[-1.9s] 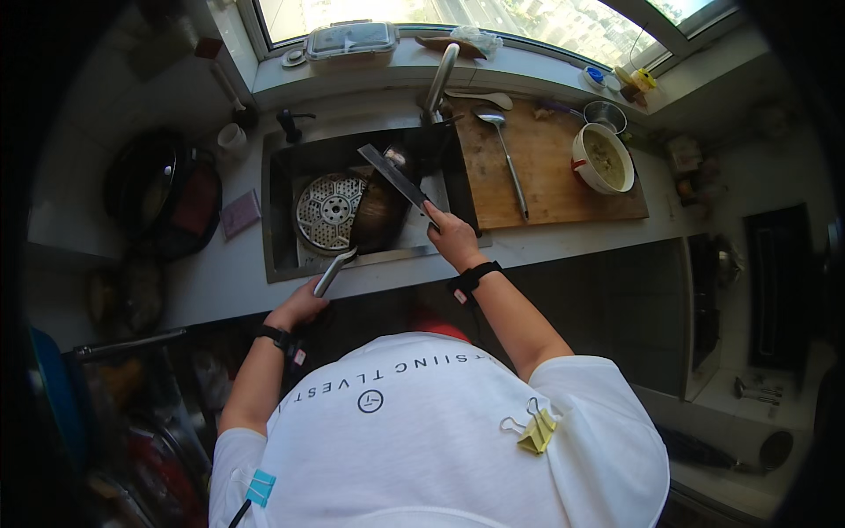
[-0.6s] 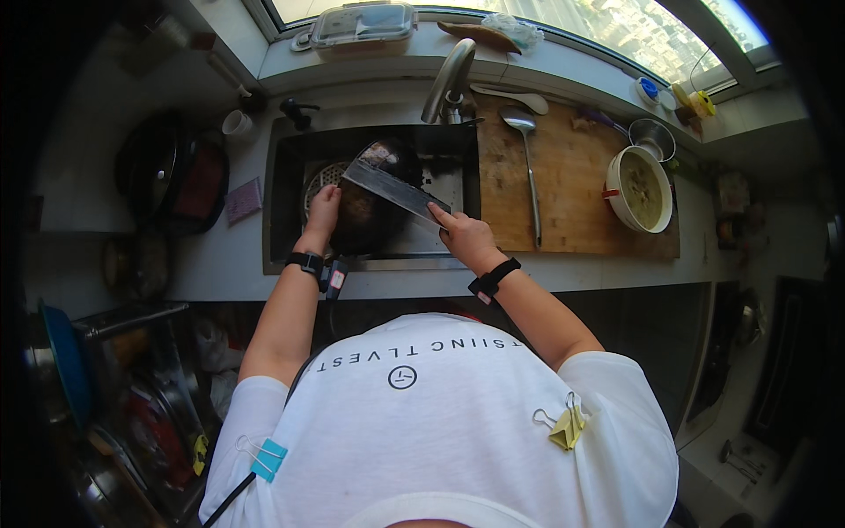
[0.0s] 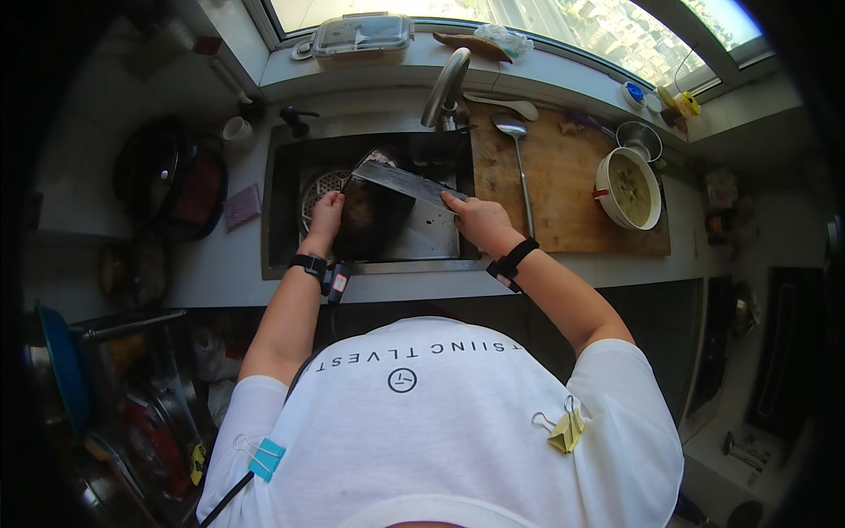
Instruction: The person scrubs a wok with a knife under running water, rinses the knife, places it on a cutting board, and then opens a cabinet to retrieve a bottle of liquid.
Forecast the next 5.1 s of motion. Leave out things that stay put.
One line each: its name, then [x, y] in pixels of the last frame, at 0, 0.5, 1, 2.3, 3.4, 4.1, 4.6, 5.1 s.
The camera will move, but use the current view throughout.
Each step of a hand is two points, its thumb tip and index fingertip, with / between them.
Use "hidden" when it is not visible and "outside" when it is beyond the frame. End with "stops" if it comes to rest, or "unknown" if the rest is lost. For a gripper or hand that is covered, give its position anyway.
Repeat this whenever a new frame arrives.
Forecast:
black wok with steel handle: [375, 209] [375, 209] [373, 205] [368, 208] [359, 217] [356, 210] [355, 221] [355, 218]
steel cleaver knife: [400, 182] [402, 175] [403, 174] [403, 187] [375, 206] [393, 197] [370, 214] [375, 209]
left hand: [342, 194]/[344, 195] [342, 194]/[345, 195] [340, 196]/[342, 196] [334, 193]/[339, 194] [330, 189]/[335, 191] [323, 190]/[328, 192] stops
right hand: [461, 220]/[444, 196] [461, 208]/[442, 188] [450, 221]/[440, 197] [436, 241]/[430, 213] [418, 252]/[408, 229] [421, 249]/[417, 223] [415, 260]/[405, 237] [411, 257]/[403, 233]

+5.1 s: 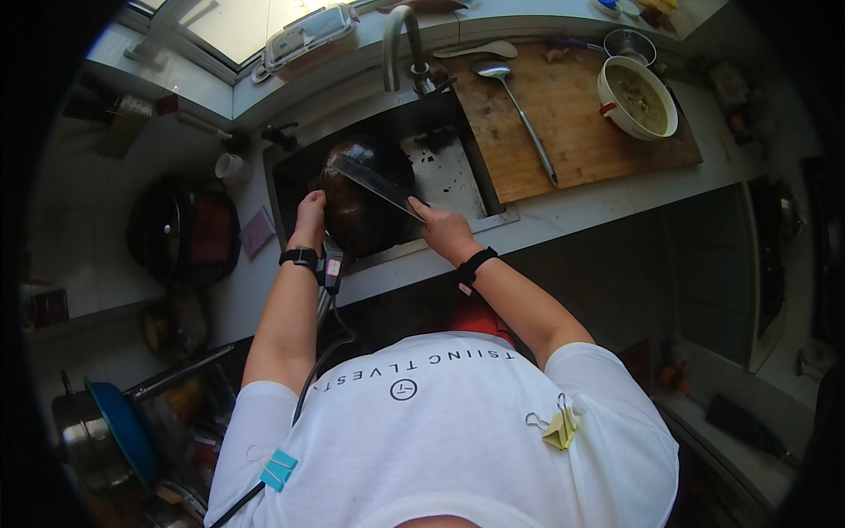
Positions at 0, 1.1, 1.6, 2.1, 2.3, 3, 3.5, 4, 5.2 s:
steel cleaver knife: [375, 183] [385, 166] [370, 185] [369, 179] [388, 156] [383, 164] [370, 190] [359, 173] [350, 173]
right hand: [428, 222]/[411, 199] [441, 198]/[424, 176] [438, 201]/[417, 187] [439, 197]/[418, 185] [440, 189]/[421, 174] [432, 205]/[418, 185] [428, 224]/[412, 204] [409, 223]/[395, 196] [407, 203]/[395, 185]

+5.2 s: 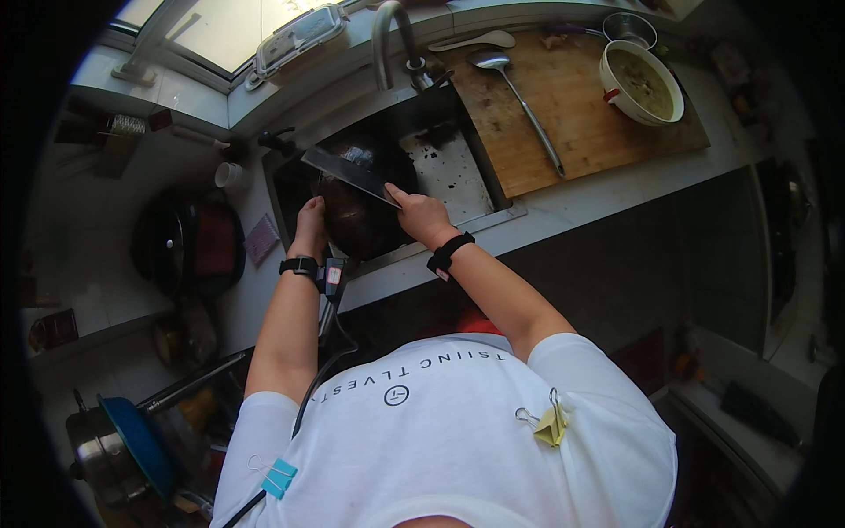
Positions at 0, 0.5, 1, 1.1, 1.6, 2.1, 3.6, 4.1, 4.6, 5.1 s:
black wok with steel handle: [363, 202] [363, 205] [368, 182] [365, 200] [363, 196] [362, 202] [371, 204] [374, 195] stops
steel cleaver knife: [349, 173] [344, 168] [331, 201] [348, 167] [369, 150] [343, 173] [363, 191] [399, 159] [394, 151] [386, 180]
left hand: [323, 195]/[329, 195] [323, 197]/[331, 196] [332, 193]/[339, 189] [325, 191]/[332, 189] [323, 191]/[330, 190] [320, 196]/[328, 195] [329, 191]/[339, 192] [329, 193]/[337, 190] [336, 211]/[334, 204] [351, 238]/[349, 229]
right hand: [409, 200]/[395, 182] [398, 212]/[385, 186] [396, 217]/[379, 197] [400, 208]/[386, 184] [407, 199]/[398, 176] [399, 214]/[385, 193] [431, 216]/[412, 195] [458, 185]/[441, 173] [455, 177]/[442, 169] [438, 212]/[426, 197]

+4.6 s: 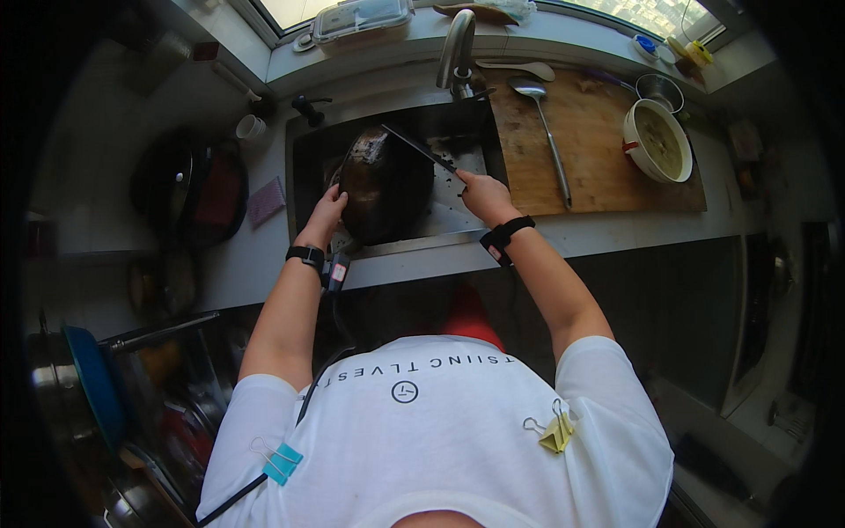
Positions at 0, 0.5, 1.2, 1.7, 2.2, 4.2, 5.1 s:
steel cleaver knife: [420, 148] [406, 173] [402, 179] [407, 156] [399, 173] [374, 139] [377, 162]
left hand: [348, 191]/[346, 184] [354, 220]/[352, 212] [329, 278]/[325, 263] stops
right hand: [470, 186]/[459, 176] [448, 215]/[439, 198] [438, 203]/[446, 216] [441, 170]/[454, 184] [435, 181]/[452, 187] [415, 148]/[425, 153] [417, 166]/[431, 171]

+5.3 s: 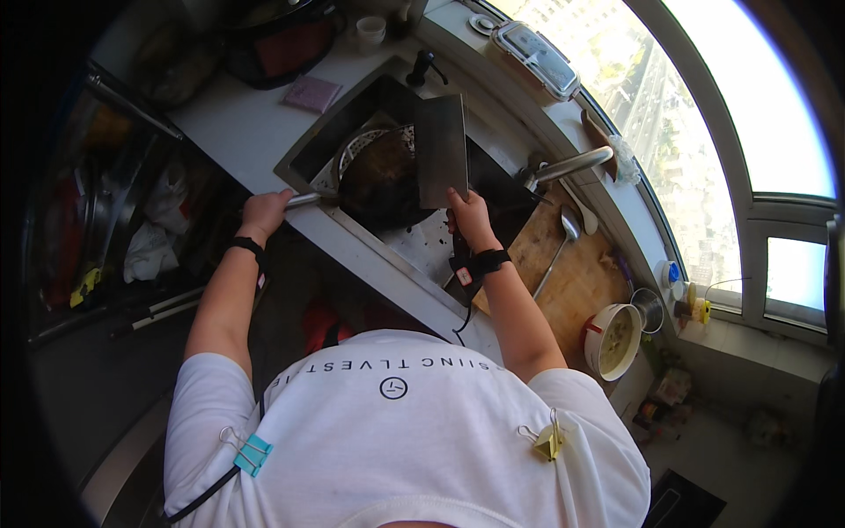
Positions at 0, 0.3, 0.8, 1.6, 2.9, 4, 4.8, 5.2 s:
black wok with steel handle: [389, 178] [388, 179] [382, 178] [388, 171] [402, 166] stops
steel cleaver knife: [440, 152] [432, 172] [409, 175] [379, 179] [367, 194] [379, 201] [376, 197] [378, 189]
left hand: [280, 210]/[285, 199] [282, 203]/[286, 198] [292, 199]/[292, 199] [302, 198]/[302, 201] stops
right hand: [446, 191]/[447, 206] [444, 213]/[441, 221] [417, 209]/[415, 204] [378, 218]/[412, 187] [363, 245]/[392, 210] [416, 251]/[411, 211] [420, 229]/[404, 189] [426, 229]/[407, 188]

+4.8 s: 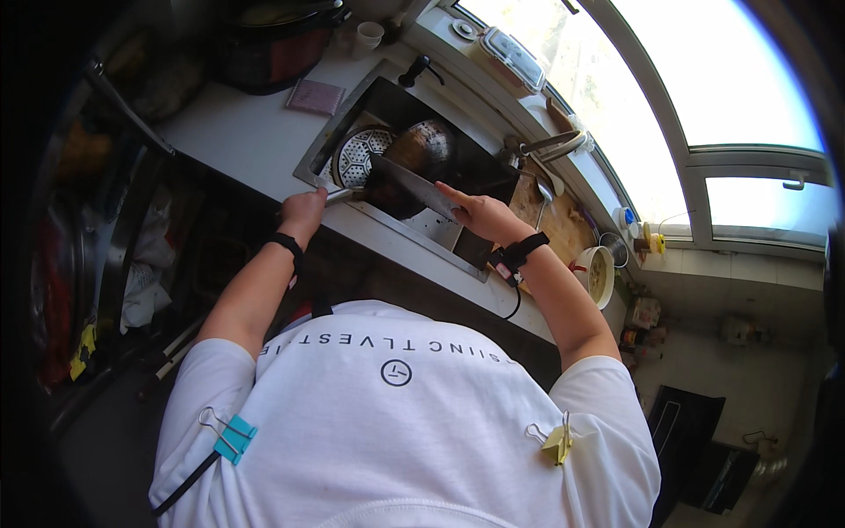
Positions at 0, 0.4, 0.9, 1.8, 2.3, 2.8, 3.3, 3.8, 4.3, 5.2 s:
black wok with steel handle: [412, 161] [412, 162] [413, 161] [417, 163] [410, 164] [404, 166] [419, 177] [430, 182] [420, 179] [397, 169]
steel cleaver knife: [416, 187] [417, 180] [420, 191] [410, 195] [411, 192] [426, 186] [450, 174] [468, 183] [475, 177] [440, 167]
left hand: [317, 201]/[318, 199] [317, 202]/[318, 201] [316, 201]/[318, 200] [307, 205]/[311, 199] [315, 212]/[316, 190] [365, 137]/[363, 144] [410, 131]/[405, 142] [425, 139]/[420, 153] [408, 139]/[393, 154] [391, 116]/[380, 132]
right hand: [459, 210]/[441, 179] [464, 209]/[445, 178] [464, 216]/[447, 185] [442, 248]/[440, 223] [434, 247]/[434, 222] [437, 244]/[442, 219] [456, 234]/[463, 210] [474, 243]/[481, 218] [479, 234]/[481, 212] [441, 226]/[447, 202]

